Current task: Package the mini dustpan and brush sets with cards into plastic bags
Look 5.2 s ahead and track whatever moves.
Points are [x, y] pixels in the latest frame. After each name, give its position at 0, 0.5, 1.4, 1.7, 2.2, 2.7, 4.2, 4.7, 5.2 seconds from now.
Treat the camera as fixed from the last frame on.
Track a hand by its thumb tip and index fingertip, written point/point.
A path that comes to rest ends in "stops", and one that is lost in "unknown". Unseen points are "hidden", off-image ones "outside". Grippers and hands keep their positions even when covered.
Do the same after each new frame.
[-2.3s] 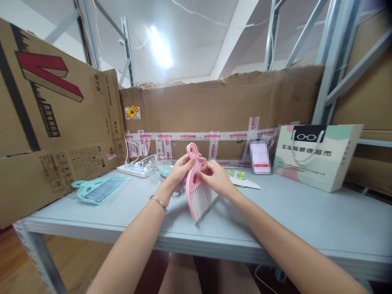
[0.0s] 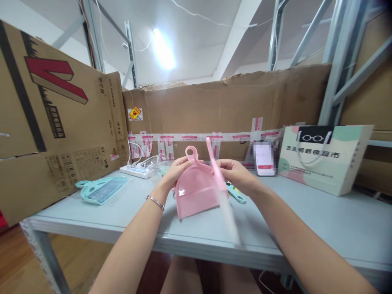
pink mini dustpan: [196, 188] [198, 190] [206, 194] [197, 188] [197, 188] [198, 176] [201, 166] [202, 164] [225, 154]
pink brush with white bristles: [220, 184] [198, 185] [204, 188] [196, 182] [196, 181] [196, 170] [199, 160] [197, 158] [221, 147]
yellow-green product card: [249, 184] [249, 184] [249, 184] [249, 184] [238, 176] [232, 156] [201, 174] [201, 167] [232, 152]
left hand: [196, 160]/[199, 159] [200, 163]/[200, 162] [204, 166]/[207, 166] [195, 163]/[195, 160] [194, 164]/[192, 164] [191, 161]/[189, 163] [202, 170]/[198, 158] [201, 167]/[196, 158] [162, 160]/[160, 152]
right hand: [206, 171]/[213, 176] [197, 174]/[202, 179] [201, 165]/[200, 166] [233, 162]/[234, 165] [240, 178]/[240, 181] [237, 151]/[239, 155] [207, 168]/[212, 169] [210, 164]/[208, 162] [227, 160]/[229, 153]

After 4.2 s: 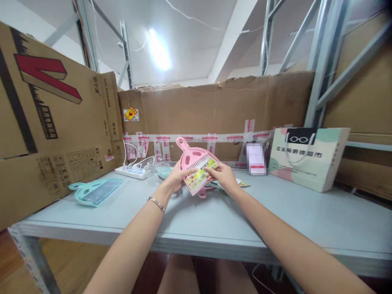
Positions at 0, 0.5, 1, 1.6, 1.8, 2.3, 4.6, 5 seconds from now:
pink mini dustpan: [197, 167] [198, 164] [220, 155] [220, 156] [218, 156] [219, 152] [206, 180] [208, 162]
pink brush with white bristles: [195, 161] [194, 159] [217, 148] [216, 150] [214, 151] [216, 146] [201, 175] [205, 156]
yellow-green product card: [200, 174] [200, 168] [227, 153] [227, 154] [224, 155] [227, 149] [208, 180] [213, 160]
clear plastic bag: hidden hidden [170, 167] [170, 165] [174, 161] [165, 141] [187, 157] [197, 151]
left hand: [199, 170]/[195, 159] [198, 167]/[193, 159] [159, 161]/[158, 153] [166, 171]/[165, 161] [167, 159]/[169, 160] [160, 154]/[157, 156] [176, 162]/[176, 161] [186, 156]/[182, 156]
right hand: [203, 168]/[208, 170] [206, 165]/[204, 163] [222, 160]/[224, 154] [221, 161]/[224, 155] [221, 161]/[223, 155] [225, 157]/[226, 149] [214, 174]/[209, 168] [213, 165]/[214, 160]

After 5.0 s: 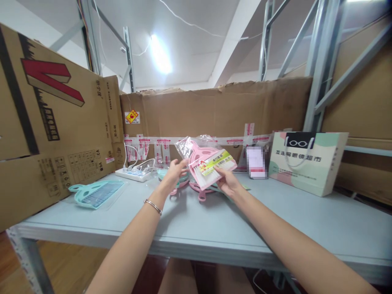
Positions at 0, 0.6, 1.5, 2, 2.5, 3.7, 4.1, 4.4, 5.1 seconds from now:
pink mini dustpan: [208, 165] [204, 171] [206, 177] [202, 167] [203, 162] [201, 165] [201, 163] [200, 161] [197, 159]
pink brush with white bristles: [205, 159] [204, 165] [206, 170] [201, 163] [202, 157] [200, 158] [199, 156] [198, 154] [197, 152]
yellow-green product card: [214, 164] [207, 172] [206, 173] [203, 167] [205, 162] [201, 162] [203, 161] [200, 161] [199, 159]
clear plastic bag: [197, 154] [204, 161] [206, 169] [202, 165] [203, 160] [201, 162] [201, 159] [200, 156] [197, 154]
left hand: [187, 159]/[183, 159] [200, 173]/[194, 164] [198, 178]/[196, 171] [193, 169]/[188, 169] [194, 175]/[188, 155] [197, 177]/[191, 154] [198, 177]/[196, 165] [191, 168]/[193, 168] [189, 164]/[190, 166]
right hand: [214, 168]/[214, 163] [215, 165]/[220, 166] [215, 172]/[213, 173] [214, 174]/[213, 171] [220, 168]/[219, 168] [218, 168]/[217, 168] [218, 164]/[216, 167] [211, 172]/[217, 154] [210, 171]/[208, 162]

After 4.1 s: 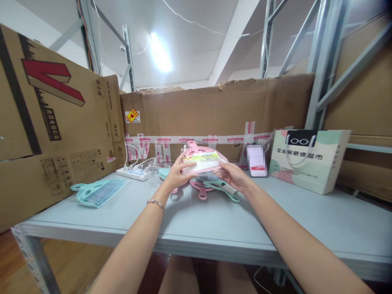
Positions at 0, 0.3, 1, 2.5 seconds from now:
left hand: [198, 176]/[197, 164] [192, 167]/[194, 166] [189, 162]/[190, 165] [191, 163]/[189, 163]
right hand: [218, 163]/[216, 166] [212, 170]/[217, 153] [210, 170]/[209, 161] [212, 166]/[215, 159]

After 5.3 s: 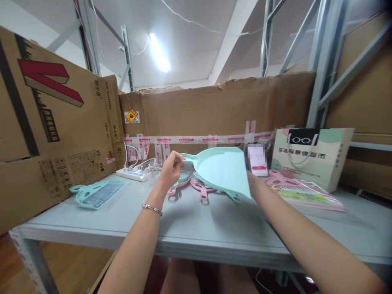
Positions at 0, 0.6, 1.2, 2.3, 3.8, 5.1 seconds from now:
teal mini dustpan: [222, 169] [204, 164] [190, 164] [201, 175] [194, 170] [198, 172]
teal brush with blue bristles: [225, 192] [225, 192] [215, 182] [203, 172] [189, 165] [196, 167]
yellow-green product card: [240, 190] [240, 190] [240, 190] [240, 190] [229, 189] [227, 171]
left hand: [184, 163]/[182, 164] [181, 157]/[174, 150] [177, 162]/[175, 157] [201, 170]/[202, 161] [184, 161]/[182, 162] [192, 167]/[189, 166]

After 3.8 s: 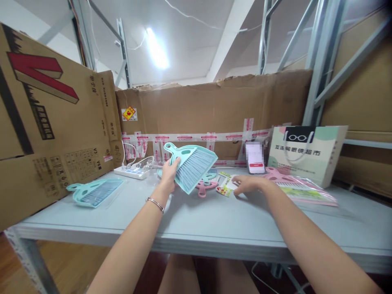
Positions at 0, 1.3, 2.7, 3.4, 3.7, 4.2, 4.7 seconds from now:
teal mini dustpan: [192, 166] [197, 168] [200, 162] [202, 164] [215, 157] [221, 157] [223, 162]
teal brush with blue bristles: [188, 160] [194, 163] [197, 156] [199, 157] [211, 150] [218, 150] [217, 156]
yellow-green product card: [228, 185] [226, 166] [203, 164] [206, 164] [218, 155] [225, 155] [229, 156]
clear plastic bag: hidden hidden hidden hidden [176, 167] [180, 168] [177, 154]
left hand: [183, 157]/[181, 158] [191, 163]/[187, 162] [196, 164]/[189, 158] [198, 165]/[193, 161] [171, 155]/[173, 155] [180, 173]/[178, 167] [163, 161]/[165, 162]
right hand: [237, 192]/[232, 184] [223, 160]/[227, 162] [212, 162]/[218, 163] [206, 167]/[207, 164] [218, 160]/[222, 157] [224, 158]/[230, 155] [229, 159]/[227, 155]

